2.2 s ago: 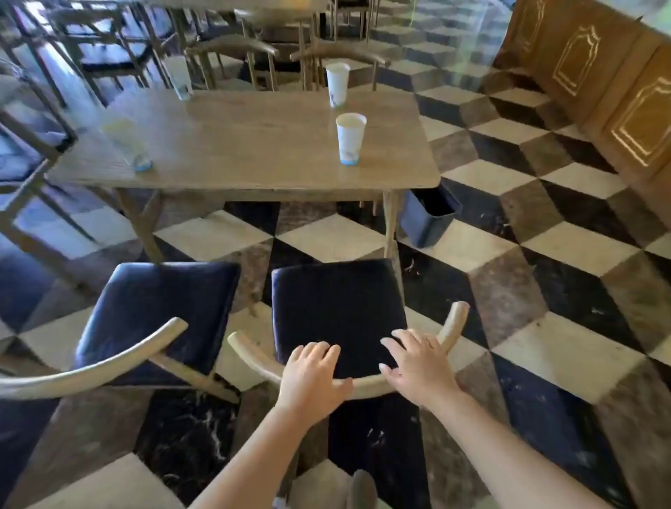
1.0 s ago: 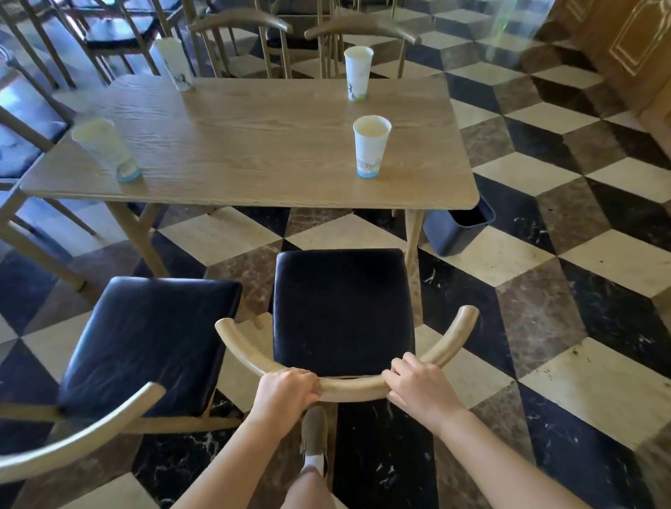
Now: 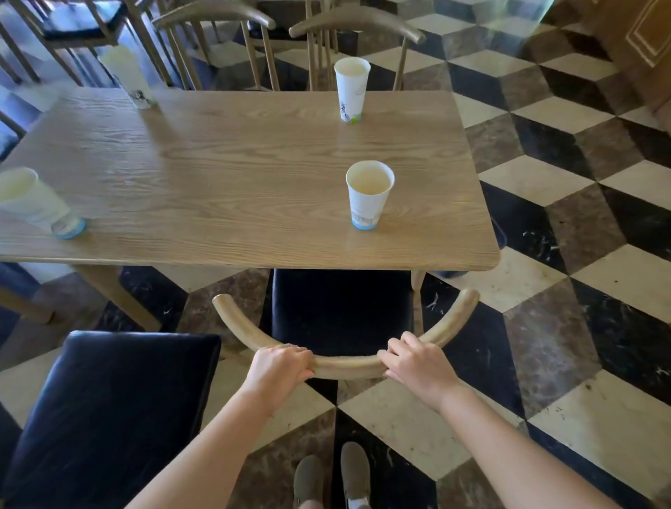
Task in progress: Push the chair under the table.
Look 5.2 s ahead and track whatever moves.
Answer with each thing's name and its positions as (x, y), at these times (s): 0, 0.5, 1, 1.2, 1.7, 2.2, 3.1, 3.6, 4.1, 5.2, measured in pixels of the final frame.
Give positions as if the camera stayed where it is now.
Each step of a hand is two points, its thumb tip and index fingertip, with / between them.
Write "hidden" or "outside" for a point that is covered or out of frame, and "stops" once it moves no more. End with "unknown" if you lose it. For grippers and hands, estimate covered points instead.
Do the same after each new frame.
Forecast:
wooden chair with black seat: (110, 420) (110, 420) (110, 420) (110, 420) (110, 420) (100, 434) (86, 429) (99, 384) (113, 329) (92, 309)
left hand: (306, 385)/(306, 370) (310, 377)/(308, 357) outside outside outside outside outside outside outside outside/(13, 324)
right hand: (392, 383)/(392, 364) (379, 383)/(379, 363) (217, 506)/(228, 480) outside outside outside outside outside (23, 454)/(22, 426) (60, 357)/(73, 341)

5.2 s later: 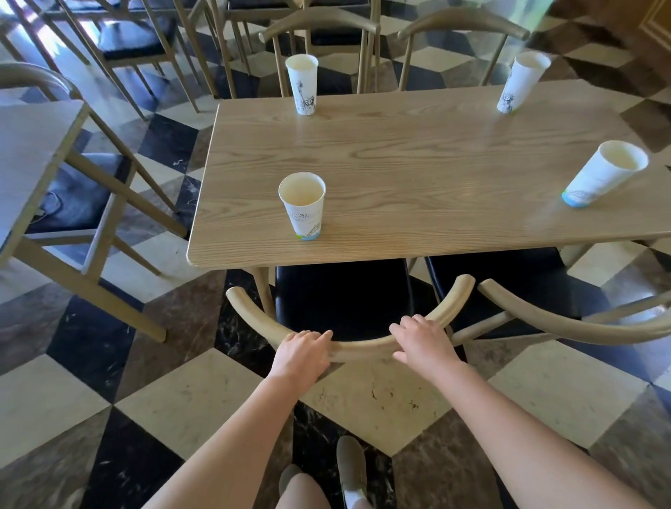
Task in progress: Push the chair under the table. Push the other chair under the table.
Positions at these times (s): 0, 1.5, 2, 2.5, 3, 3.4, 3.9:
wooden chair with black seat: (346, 306) (356, 179) stops
left hand: (331, 350)/(331, 321) (64, 234)/(62, 218) (76, 128)/(73, 118) (117, 50)/(120, 42) (177, 0)/(178, 1) outside outside
right hand: (392, 346)/(394, 331) (107, 232)/(123, 219) (115, 132)/(128, 127) (149, 60)/(161, 59) (200, 4)/(209, 5) outside outside

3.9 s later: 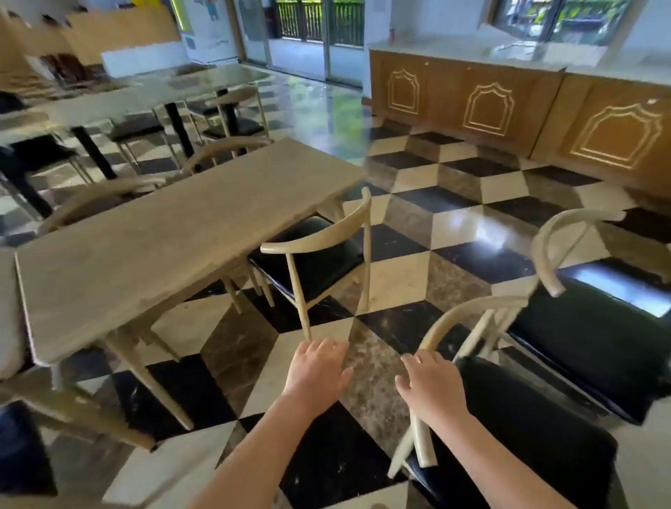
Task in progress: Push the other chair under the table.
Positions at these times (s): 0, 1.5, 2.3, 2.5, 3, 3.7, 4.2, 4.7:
wooden chair with black seat: (514, 430) (497, 418) (507, 435) (526, 447) (597, 508) outside outside outside
left hand: (354, 363)/(349, 338) (431, 305)/(456, 311) (453, 330)/(464, 334) (472, 338)/(480, 339) (553, 392)/(562, 390) (615, 442)/(626, 432) (603, 436)/(624, 426) (635, 378)/(640, 375)
right hand: (397, 370)/(403, 355) (423, 334)/(442, 342) (417, 371)/(428, 368) (424, 378)/(442, 374) (488, 438)/(516, 435) outside/(611, 506) outside (653, 404)/(666, 418)

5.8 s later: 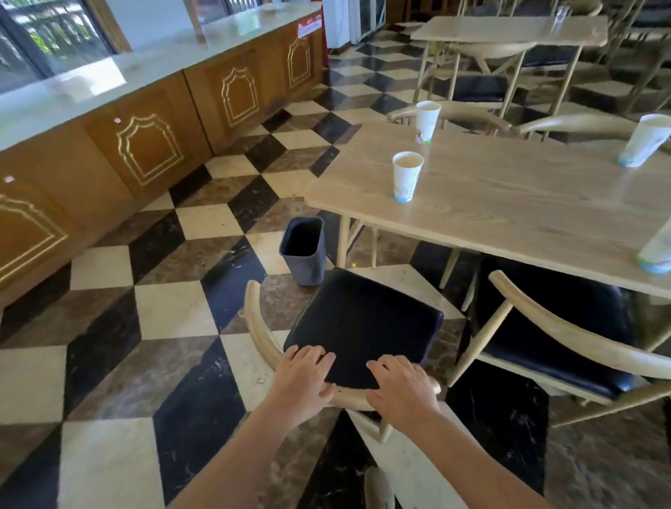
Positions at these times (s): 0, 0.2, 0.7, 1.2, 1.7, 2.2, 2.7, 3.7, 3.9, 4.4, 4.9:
wooden chair with black seat: (362, 331) (362, 333) (358, 340) (358, 343) (377, 327) (391, 302) (390, 301) (386, 297) (387, 288) (385, 282) (385, 282)
left hand: (336, 380)/(336, 349) (308, 399)/(312, 373) (268, 370)/(282, 350) (273, 361)/(287, 345) (308, 338)/(314, 324) (347, 300)/(351, 287) (351, 280)/(353, 268) (372, 255)/(375, 245) (395, 248)/(395, 245) (508, 322)/(515, 299) outside
right hand: (368, 380)/(367, 355) (349, 388)/(350, 362) (327, 395)/(335, 383) (326, 418)/(335, 402) (363, 392)/(370, 374) (404, 345)/(407, 326) (413, 318)/(415, 299) (405, 291)/(413, 274) (417, 281)/(427, 274) (542, 353)/(560, 346) outside

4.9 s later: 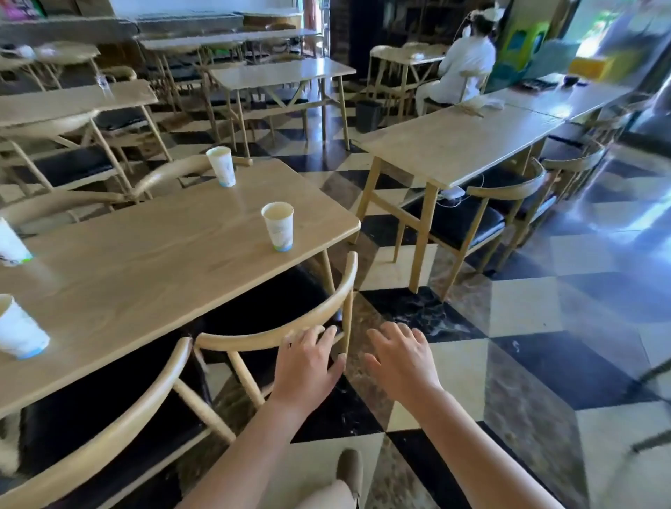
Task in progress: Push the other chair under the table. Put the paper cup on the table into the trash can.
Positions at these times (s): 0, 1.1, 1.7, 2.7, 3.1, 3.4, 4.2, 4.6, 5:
white paper cup: (279, 227) (279, 227) (279, 227) (279, 227) (279, 227) (279, 227) (264, 200) (246, 146) (246, 115)
white paper cup: (222, 167) (222, 167) (222, 167) (222, 167) (222, 167) (222, 167) (233, 164) (240, 142) (248, 114)
left hand: (345, 350)/(331, 330) (385, 202)/(375, 195) (366, 168)/(354, 167) (303, 153)/(296, 163) (283, 174)/(280, 182) (291, 204)/(279, 204) (286, 191)/(281, 184) (258, 136)/(261, 140) (254, 109)/(256, 109)
right hand: (363, 351)/(368, 328) (398, 190)/(393, 183) (373, 158)/(366, 155) (289, 132)/(279, 133) (265, 148)/(257, 146) (251, 153)/(239, 148) (253, 148)/(248, 143) (258, 130)/(259, 123) (265, 107)/(263, 99)

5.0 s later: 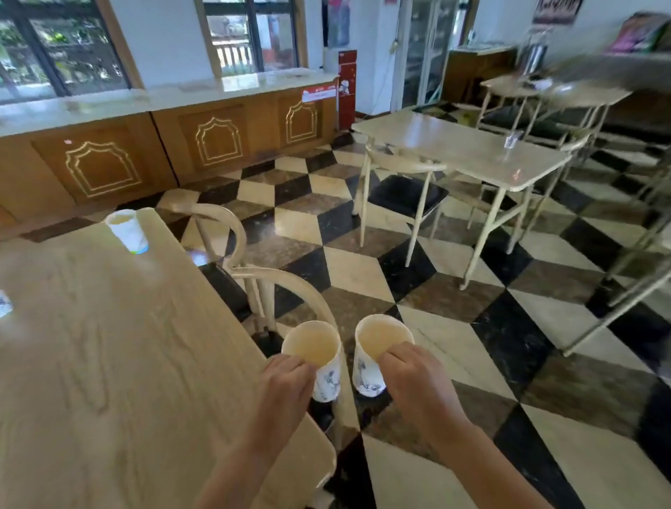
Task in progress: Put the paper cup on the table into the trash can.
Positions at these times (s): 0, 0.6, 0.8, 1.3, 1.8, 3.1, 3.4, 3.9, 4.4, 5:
white paper cup: (316, 359) (424, 284) (423, 259) (379, 192) (318, 157) (175, 143) (155, 152) (92, 180) (59, 227) (56, 243)
white paper cup: (377, 354) (469, 289) (456, 264) (404, 197) (330, 160) (183, 146) (162, 151) (104, 177) (74, 220) (73, 239)
left hand: (310, 376)/(313, 383) (428, 297)/(431, 289) (425, 273)/(428, 263) (381, 201)/(382, 196) (325, 167)/(326, 160) (183, 145)/(186, 145) (169, 158)/(166, 151) (108, 184)/(101, 179) (73, 229)/(71, 228) (73, 237)/(62, 240)
right hand: (388, 393)/(387, 382) (486, 298)/(485, 291) (467, 274)/(467, 262) (414, 201)/(412, 195) (343, 163)/(336, 156) (194, 147)/(191, 143) (172, 149)/(172, 145) (116, 176)/(114, 171) (87, 218)/(83, 215) (81, 236)/(75, 237)

